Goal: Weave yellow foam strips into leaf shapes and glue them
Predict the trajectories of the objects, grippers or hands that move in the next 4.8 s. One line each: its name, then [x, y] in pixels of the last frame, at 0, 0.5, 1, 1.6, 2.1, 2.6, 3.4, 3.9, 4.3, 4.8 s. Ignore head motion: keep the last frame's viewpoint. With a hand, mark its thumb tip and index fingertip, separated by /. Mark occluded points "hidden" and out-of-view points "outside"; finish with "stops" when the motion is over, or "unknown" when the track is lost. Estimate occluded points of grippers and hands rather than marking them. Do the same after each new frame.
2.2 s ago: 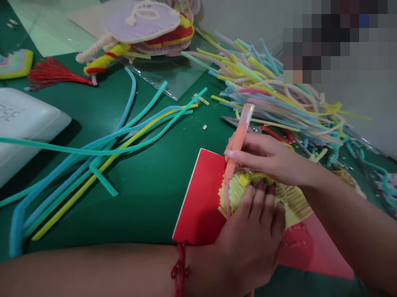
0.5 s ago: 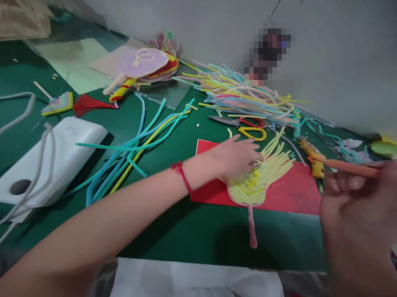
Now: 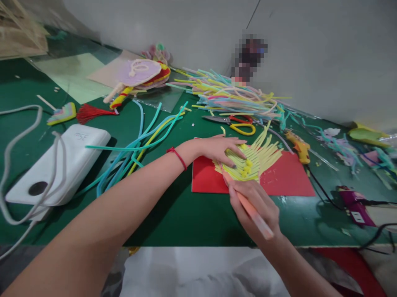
orange marker pen: [250, 209] [236, 205] [292, 259] [305, 160] [286, 149] [292, 149] [299, 147] stops
yellow woven fan with pink rim and handle: [241, 166] [240, 166] [239, 169] [262, 167] [247, 167] [233, 86] [180, 113] [175, 114] [171, 115] [250, 110]
left hand: [233, 167]/[245, 160] [232, 167]/[245, 160] [236, 160]/[247, 152] [251, 145]/[241, 157] [247, 197]/[245, 209] [215, 134]/[208, 152] [196, 135]/[187, 127] [200, 131]/[195, 131] [172, 140]/[164, 135] [232, 148]/[226, 163]
right hand: [234, 191]/[231, 190] [225, 189]/[220, 192] [260, 223]/[261, 224] [297, 159]/[289, 156] [287, 147]/[274, 144] [293, 147]/[285, 139] [298, 149]/[296, 137] [294, 144]/[288, 138] stops

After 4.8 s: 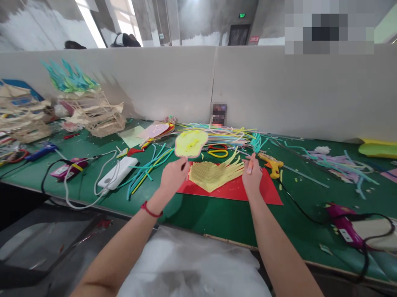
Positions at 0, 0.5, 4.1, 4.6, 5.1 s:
orange marker pen: [251, 163] [248, 164] hidden hidden [241, 167]
yellow woven fan with pink rim and handle: [190, 144] [207, 173] hidden hidden [209, 173]
left hand: [185, 162]/[186, 171] [206, 194]/[207, 203] unknown

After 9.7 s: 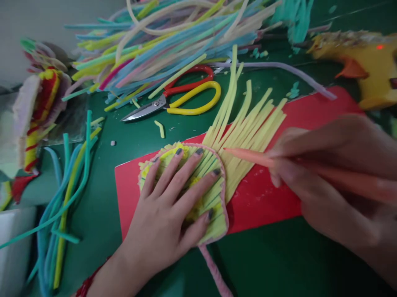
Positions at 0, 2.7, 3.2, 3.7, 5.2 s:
orange marker pen: [326, 172] hidden hidden [242, 170] [332, 218]

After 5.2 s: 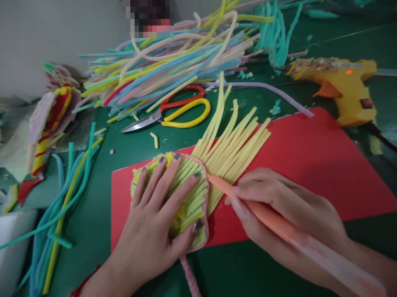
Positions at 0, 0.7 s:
orange marker pen: [290, 233] [288, 281]
right hand: [239, 199]/[233, 211] [243, 235]/[234, 248]

